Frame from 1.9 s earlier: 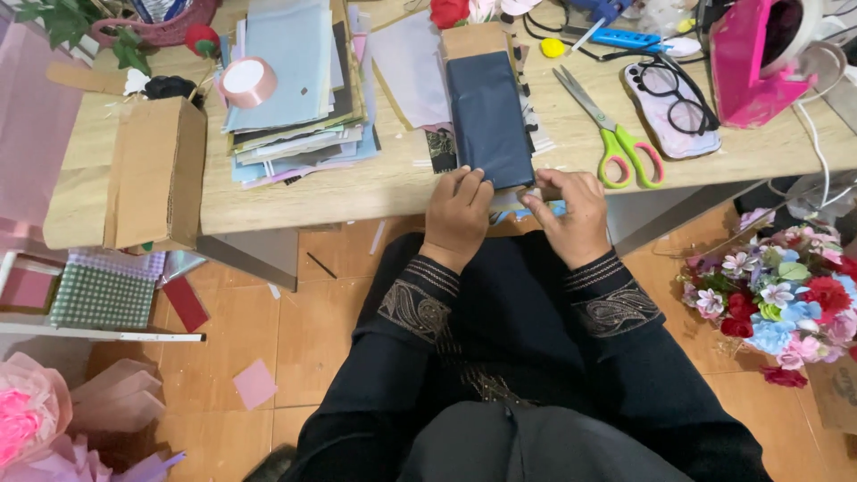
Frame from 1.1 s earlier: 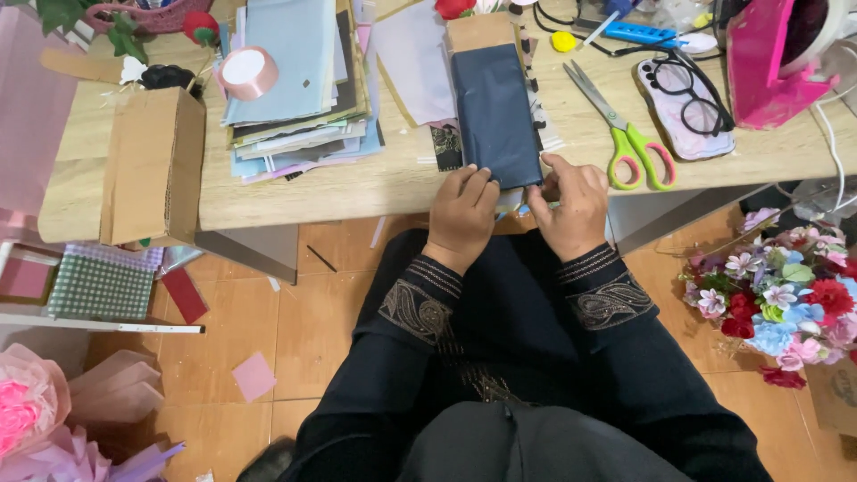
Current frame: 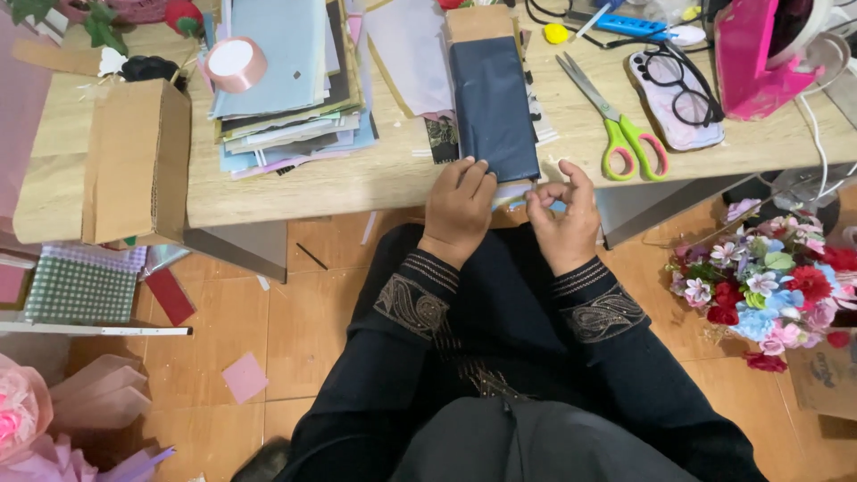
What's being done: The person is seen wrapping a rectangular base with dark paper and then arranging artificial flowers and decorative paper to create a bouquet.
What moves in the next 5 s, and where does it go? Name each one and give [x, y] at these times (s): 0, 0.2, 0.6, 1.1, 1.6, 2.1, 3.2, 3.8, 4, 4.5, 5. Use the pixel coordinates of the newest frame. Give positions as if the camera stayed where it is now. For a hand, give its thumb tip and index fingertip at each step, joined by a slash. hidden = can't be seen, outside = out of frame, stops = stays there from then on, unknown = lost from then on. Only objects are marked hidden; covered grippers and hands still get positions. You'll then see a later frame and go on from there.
left hand: [492, 174]/[491, 177] [492, 174]/[491, 176] [495, 172]/[490, 175] [493, 174]/[490, 175] [494, 175]/[492, 175] [494, 176]/[494, 176] [488, 190]/[488, 175] [488, 178]/[498, 167] [489, 177]/[497, 167] [479, 185]/[484, 166] [479, 178]/[484, 169]
right hand: [531, 197]/[555, 171] [529, 197]/[539, 198] [525, 193]/[534, 195] [541, 188]/[547, 181] [534, 182]/[551, 166] [534, 180]/[545, 152] [531, 188]/[533, 168] [511, 168]/[508, 172] stops

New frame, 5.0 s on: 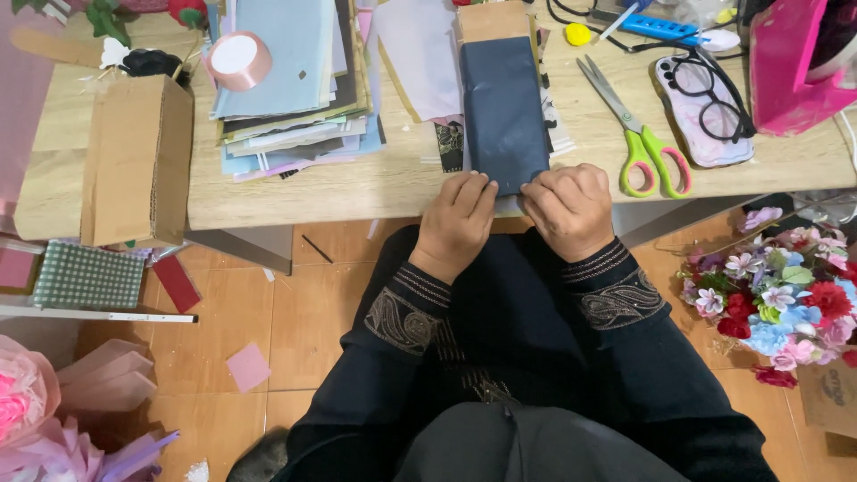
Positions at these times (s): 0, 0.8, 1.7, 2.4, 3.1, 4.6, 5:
left hand: [491, 189]/[497, 180] [489, 196]/[493, 176] [493, 189]/[491, 187] [492, 209]/[457, 175] [486, 210]/[464, 173] [477, 207]/[463, 170] [474, 203]/[469, 162]
right hand: [522, 178]/[524, 186] [527, 181]/[529, 190] [510, 186]/[517, 186] [501, 187]/[505, 192] [483, 188]/[505, 190] [492, 205]/[502, 187] [488, 203]/[504, 188]

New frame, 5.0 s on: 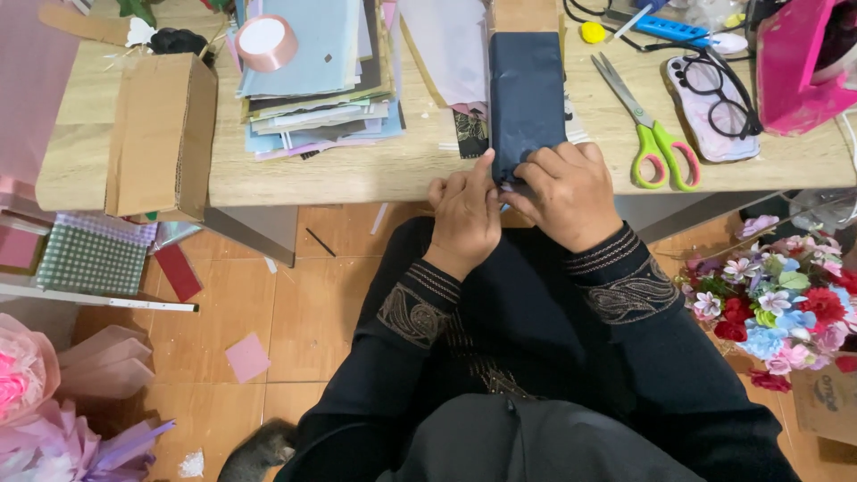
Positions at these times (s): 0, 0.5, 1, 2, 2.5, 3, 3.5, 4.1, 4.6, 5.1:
left hand: [490, 189]/[488, 147] [499, 189]/[490, 164] [500, 180]/[491, 180] stops
right hand: [505, 188]/[521, 172] [508, 176]/[524, 174] [523, 192]/[526, 175] [567, 193]/[580, 166] [558, 191]/[580, 162] [553, 191]/[581, 171] [559, 185]/[569, 170] [560, 172]/[579, 162] [556, 172]/[555, 173] [545, 192]/[549, 178]

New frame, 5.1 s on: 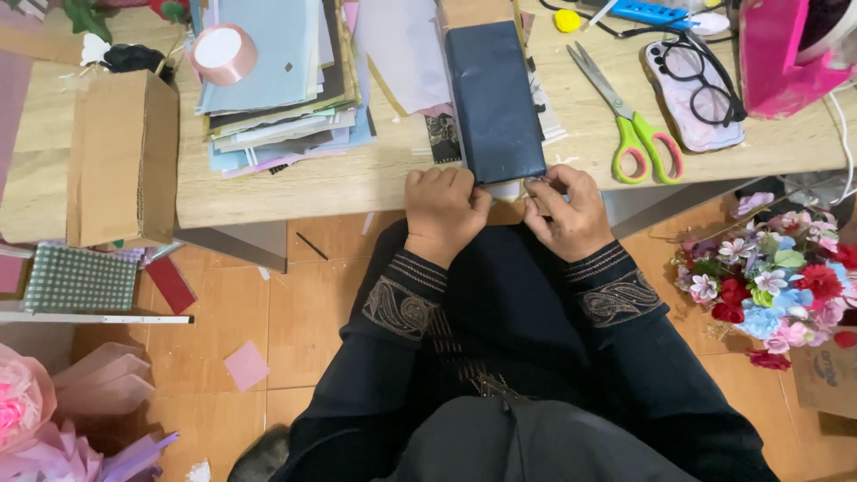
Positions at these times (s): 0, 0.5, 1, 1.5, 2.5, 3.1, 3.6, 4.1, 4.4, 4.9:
left hand: [474, 183]/[468, 187] [472, 182]/[467, 188] [473, 182]/[490, 165] [491, 188]/[490, 165] [482, 168]/[483, 166] [484, 171]/[487, 162] [498, 190]/[499, 176] [494, 168]/[502, 158] [490, 167]/[499, 159] [487, 162]/[501, 158]
right hand: [524, 192]/[527, 177] [527, 183]/[526, 181] [526, 179]/[529, 177] [525, 175]/[535, 177] [528, 174]/[525, 155] [527, 172]/[529, 148] [524, 173]/[530, 148] [526, 171]/[527, 148] [529, 170]/[526, 149] [552, 174]/[561, 145]

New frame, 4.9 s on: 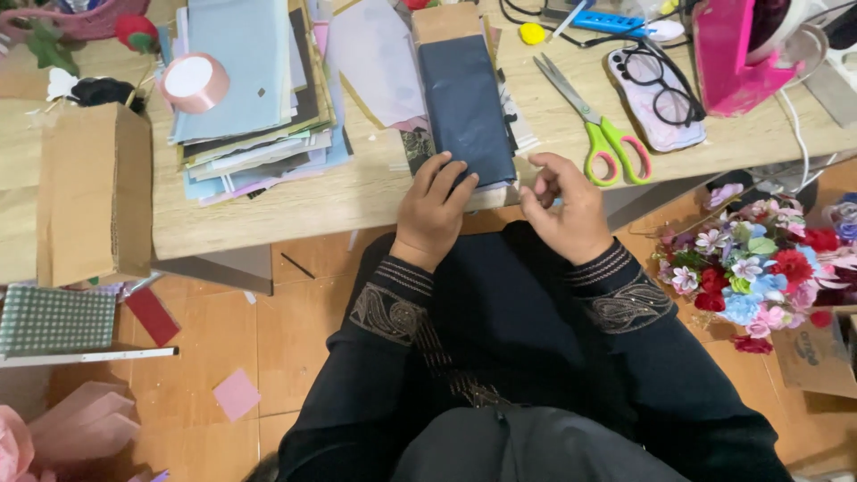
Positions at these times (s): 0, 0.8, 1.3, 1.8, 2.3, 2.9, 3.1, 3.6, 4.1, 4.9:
piece of clear tape: hidden hidden hidden hidden [768, 70] [491, 202] [492, 195] [491, 184] hidden hidden
right hand: [528, 186]/[534, 157] [784, 40]/[793, 49] [784, 43]/[771, 47] [785, 72]/[779, 64] [761, 79]/[757, 78] [498, 208]/[499, 202] [493, 199]/[494, 195] [486, 186]/[491, 191] [488, 181]/[495, 191] [488, 175]/[494, 183]

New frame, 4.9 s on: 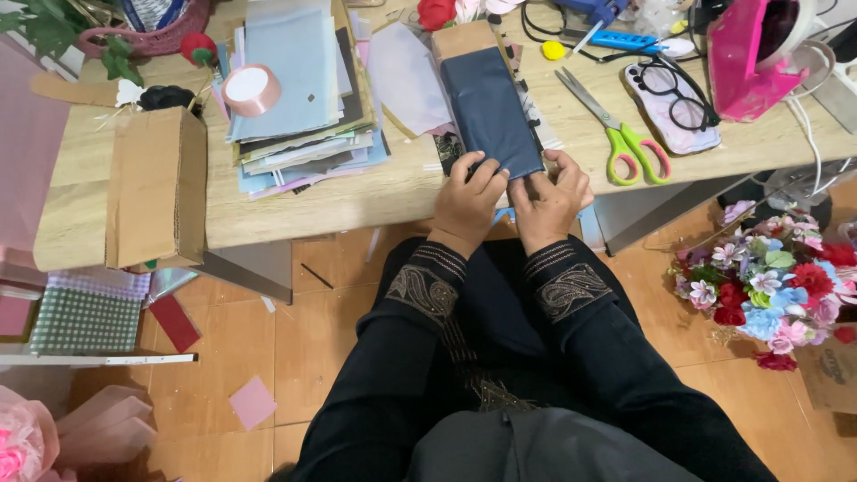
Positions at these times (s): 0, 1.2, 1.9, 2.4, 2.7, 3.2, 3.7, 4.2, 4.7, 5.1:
cardboard box wrapped in dark navy paper: [489, 104] [484, 101] [483, 101] [477, 98] [485, 97] [485, 94] [484, 93] [488, 94] [490, 72] [488, 68]
piece of clear tape: hidden hidden hidden hidden hidden hidden hidden [767, 73] [590, 143] [550, 135]
left hand: [500, 174]/[505, 170] [505, 195]/[502, 167] [493, 174]/[502, 165] [486, 176]/[496, 163] [487, 176]/[498, 164] [487, 176]/[498, 162] [487, 174]/[499, 162] [493, 169]/[503, 156] [493, 141]/[503, 131] [486, 139]/[499, 126]
right hand: [518, 172]/[523, 179] [489, 208]/[513, 173] [528, 186]/[544, 166] [791, 85]/[830, 64] [797, 58]/[791, 70] [791, 49]/[789, 55] [785, 71]/[783, 61] [772, 79]/[769, 74] [597, 143]/[596, 132] [558, 149]/[554, 134]

